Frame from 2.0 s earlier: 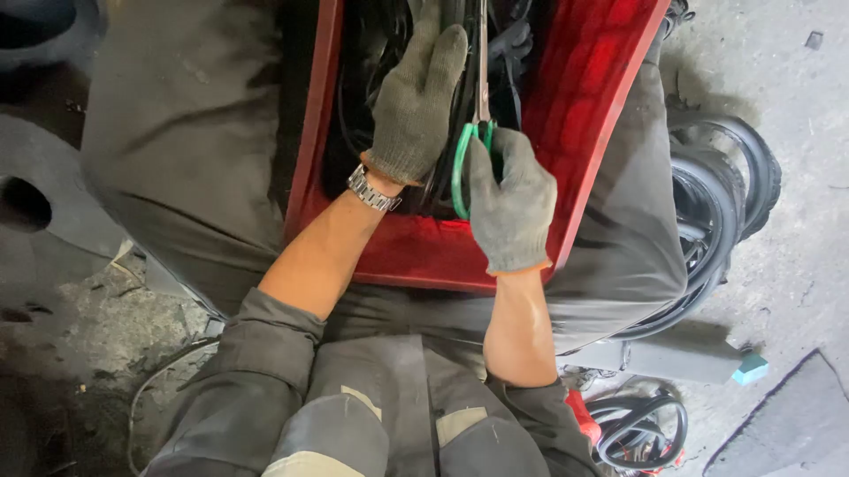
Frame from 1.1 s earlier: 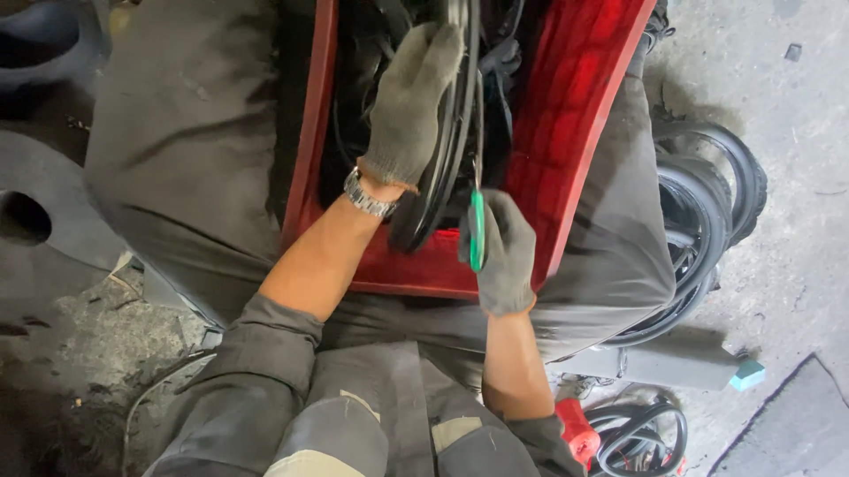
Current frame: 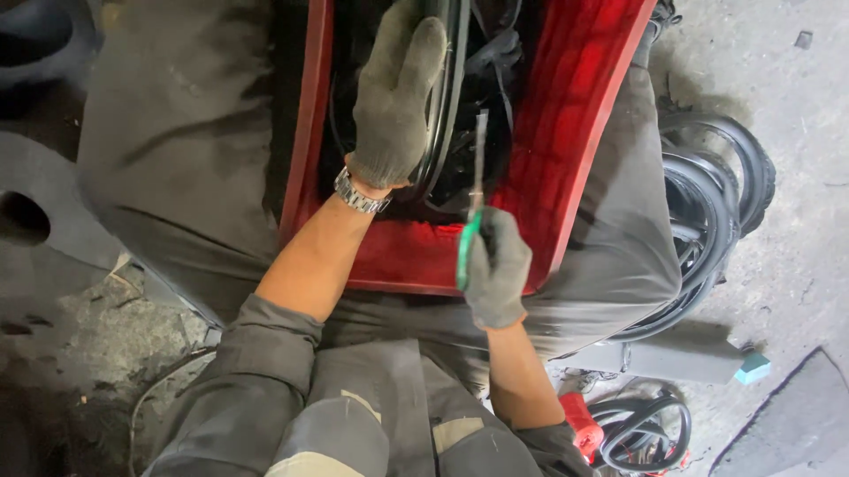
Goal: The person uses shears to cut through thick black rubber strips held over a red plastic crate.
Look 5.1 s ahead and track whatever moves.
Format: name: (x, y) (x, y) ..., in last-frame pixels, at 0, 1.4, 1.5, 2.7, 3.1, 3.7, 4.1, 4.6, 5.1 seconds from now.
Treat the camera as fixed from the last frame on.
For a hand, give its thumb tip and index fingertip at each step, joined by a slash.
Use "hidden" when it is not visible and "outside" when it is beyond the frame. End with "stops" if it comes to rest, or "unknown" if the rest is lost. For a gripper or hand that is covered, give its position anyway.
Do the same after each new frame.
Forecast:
green-handled shears: (476, 203) (469, 108) (477, 96) (448, 191) (448, 170) (498, 79) (468, 186) (481, 194) (452, 208)
black rubber ring: (444, 86) (453, 76) (457, 71) (440, 105) (435, 109) (470, 97) (455, 111) (471, 109) (450, 90)
left hand: (426, 33)/outside (437, 40)/outside (444, 55)/outside (425, 54)/(429, 13) (429, 48)/(429, 5) (458, 59)/outside (455, 43)/(470, 43) (468, 65)/(472, 61) (445, 37)/outside
right hand: (481, 229)/(479, 217) (461, 138)/(471, 131) (471, 123)/(478, 118) (438, 216)/(454, 197) (437, 191)/(452, 186) (499, 106)/(501, 108) (465, 205)/(455, 203) (481, 223)/(475, 207) (449, 230)/(460, 213)

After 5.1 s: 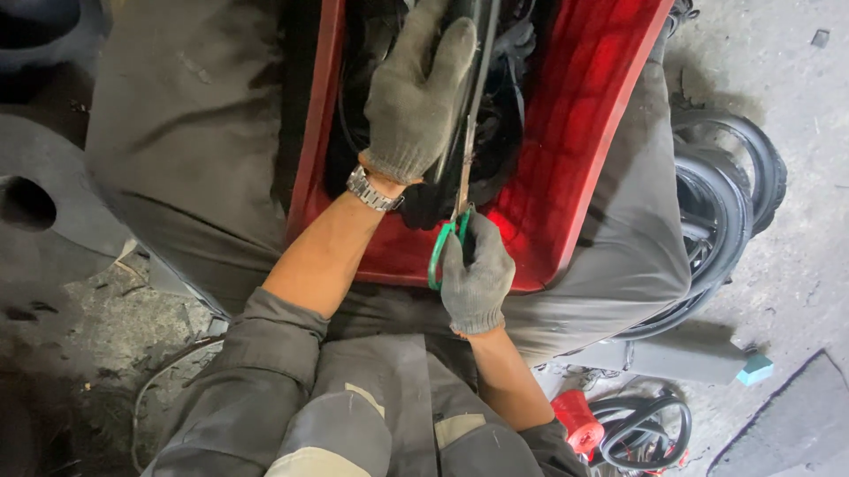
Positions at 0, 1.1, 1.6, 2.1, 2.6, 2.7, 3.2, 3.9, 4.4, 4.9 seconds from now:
green-handled shears: (460, 209) (463, 139) (476, 116) (503, 66) (474, 181) (487, 205) (465, 208) (456, 176) (463, 151) (479, 119)
black rubber ring: (464, 93) (446, 98) (457, 96) (468, 96) (447, 110) (467, 116) (472, 81) (462, 75) (462, 76) (467, 81)
left hand: (462, 40)/outside (437, 26)/outside (448, 38)/outside (463, 50)/outside (449, 43)/(459, 50) (464, 29)/(489, 54) (462, 48)/outside (455, 26)/(462, 4) (452, 29)/(459, 2) (460, 31)/outside
right hand: (457, 232)/(468, 215) (457, 162)/(467, 163) (469, 142)/(476, 141) (502, 89)/(506, 91) (478, 207)/(467, 204) (484, 225)/(474, 218) (458, 235)/(468, 214) (440, 203)/(462, 187) (447, 177)/(462, 165) (471, 143)/(478, 139)

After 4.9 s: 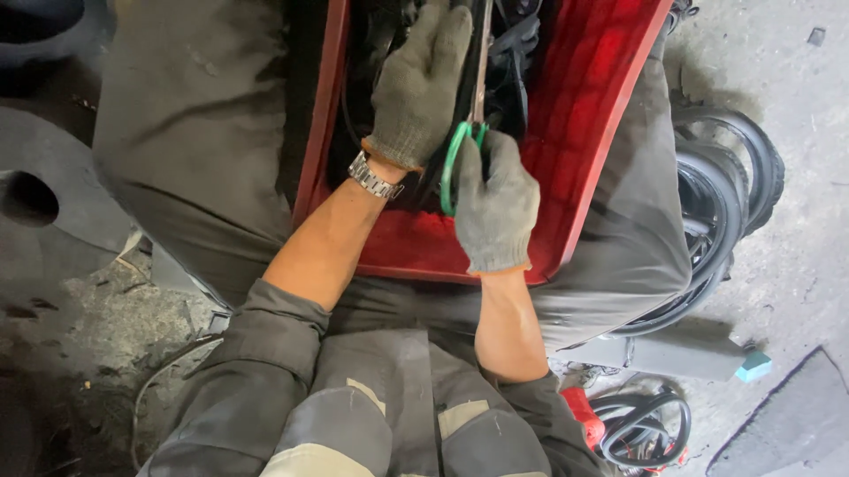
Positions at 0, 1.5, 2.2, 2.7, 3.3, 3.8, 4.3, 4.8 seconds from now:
green-handled shears: (476, 117) (463, 195) (454, 170) (511, 90) (462, 203) (465, 165) (480, 122) (540, 82)
black rubber ring: (464, 80) (474, 75) (455, 74) (500, 57) (470, 75) (460, 85) (465, 86) (430, 41)
left hand: (456, 30)/outside (459, 53)/outside (440, 38)/outside (487, 73)/(473, 13) (455, 56)/outside (448, 53)/(429, 0) (452, 52)/outside (460, 32)/outside
right hand: (468, 141)/(475, 137) (460, 223)/(468, 203) (439, 199)/(458, 182) (508, 112)/(518, 109) (459, 229)/(465, 211) (455, 193)/(468, 179) (472, 148)/(482, 145) (529, 100)/(539, 96)

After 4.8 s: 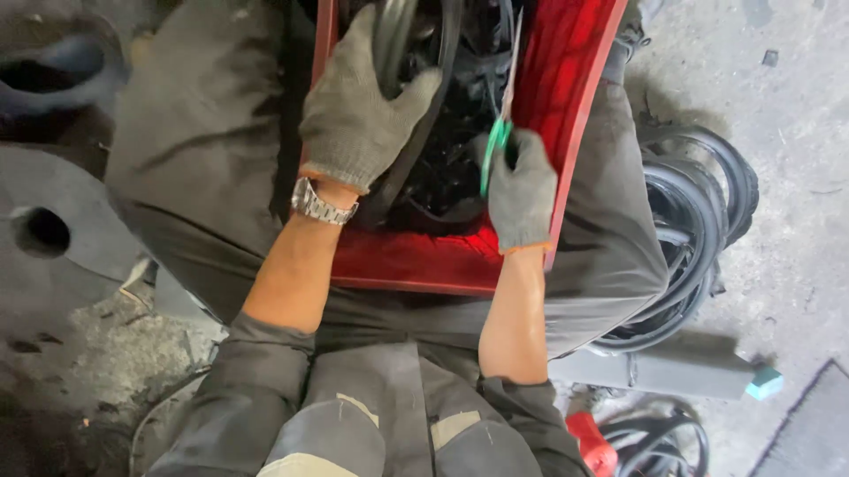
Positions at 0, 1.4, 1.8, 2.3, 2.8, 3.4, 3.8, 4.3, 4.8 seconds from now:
green-handled shears: (505, 114) (617, 181) (720, 274) (581, 236) (591, 197) (507, 210) (309, 213) (511, 215) (497, 227)
black rubber ring: (405, 86) (551, 106) (438, 202) (513, 240) (466, 216) (512, 106) (294, 193) (469, 79) (477, 98)
left hand: (430, 77)/(364, 5) (386, 145)/(386, 115) (186, 159)/(234, 166) (388, 220)/(439, 265) (387, 198)/(447, 183) (514, 142)/(516, 128) (517, 142)/(530, 151) (494, 85)/(527, 114) (448, 47)/(501, 74)
right hand: (497, 130)/(507, 126) (623, 158)/(594, 143) (709, 289)/(650, 270) (615, 203)/(577, 225) (566, 195)/(561, 200) (502, 241)/(509, 228) (328, 249)/(335, 222) (507, 244)/(522, 228) (490, 257)/(514, 230)

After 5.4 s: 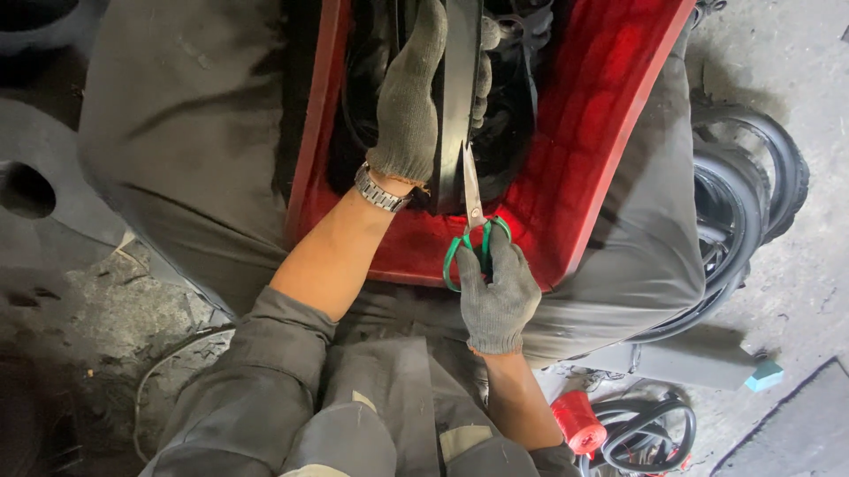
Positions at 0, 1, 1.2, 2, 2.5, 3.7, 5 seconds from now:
green-handled shears: (475, 217) (474, 197) (474, 187) (466, 195) (469, 190) (472, 155) (472, 172)
left hand: (424, 15)/(484, 45) (430, 23)/(490, 48) (427, 28)/(486, 43) (414, 17)/(482, 39) (419, 13)/(479, 42) (424, 28)/(481, 45) (425, 37)/(466, 29)
right hand: (463, 245)/(492, 224) (461, 221)/(502, 194) (456, 214)/(500, 187) (449, 221)/(488, 197) (450, 218)/(488, 195) (451, 186)/(495, 159) (450, 199)/(479, 184)

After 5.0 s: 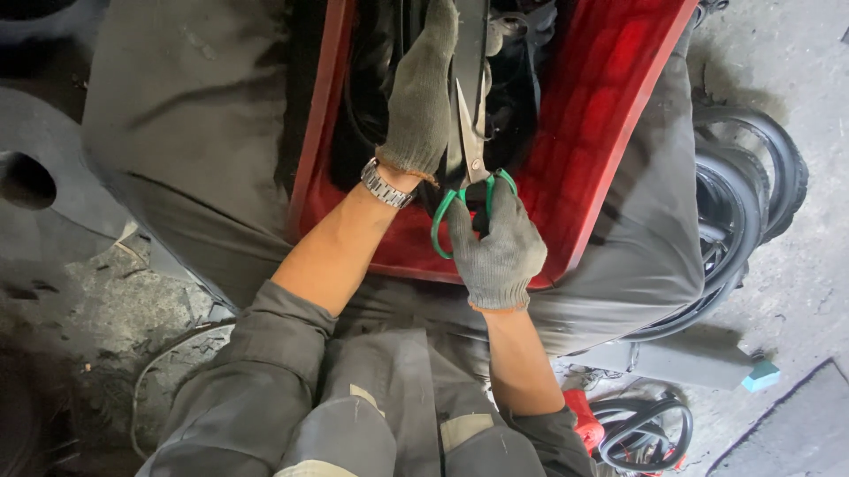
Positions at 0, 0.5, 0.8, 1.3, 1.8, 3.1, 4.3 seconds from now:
green-handled shears: (475, 170) (483, 143) (491, 126) (467, 182) (476, 184) (474, 168) (501, 145)
black rubber ring: (467, 73) (465, 80) (467, 86) (445, 90) (470, 80) (457, 84) (494, 87)
left hand: (434, 34)/(474, 29) (443, 16)/(492, 44) (446, 21)/(487, 26) outside/(457, 10) (435, 23)/(484, 18) (429, 42)/(463, 19) (488, 89)/(492, 47)
right hand: (452, 196)/(481, 182) (463, 175)/(491, 152) (475, 157)/(498, 144) (454, 213)/(481, 184) (455, 212)/(482, 194) (460, 192)/(493, 165) (479, 171)/(508, 150)

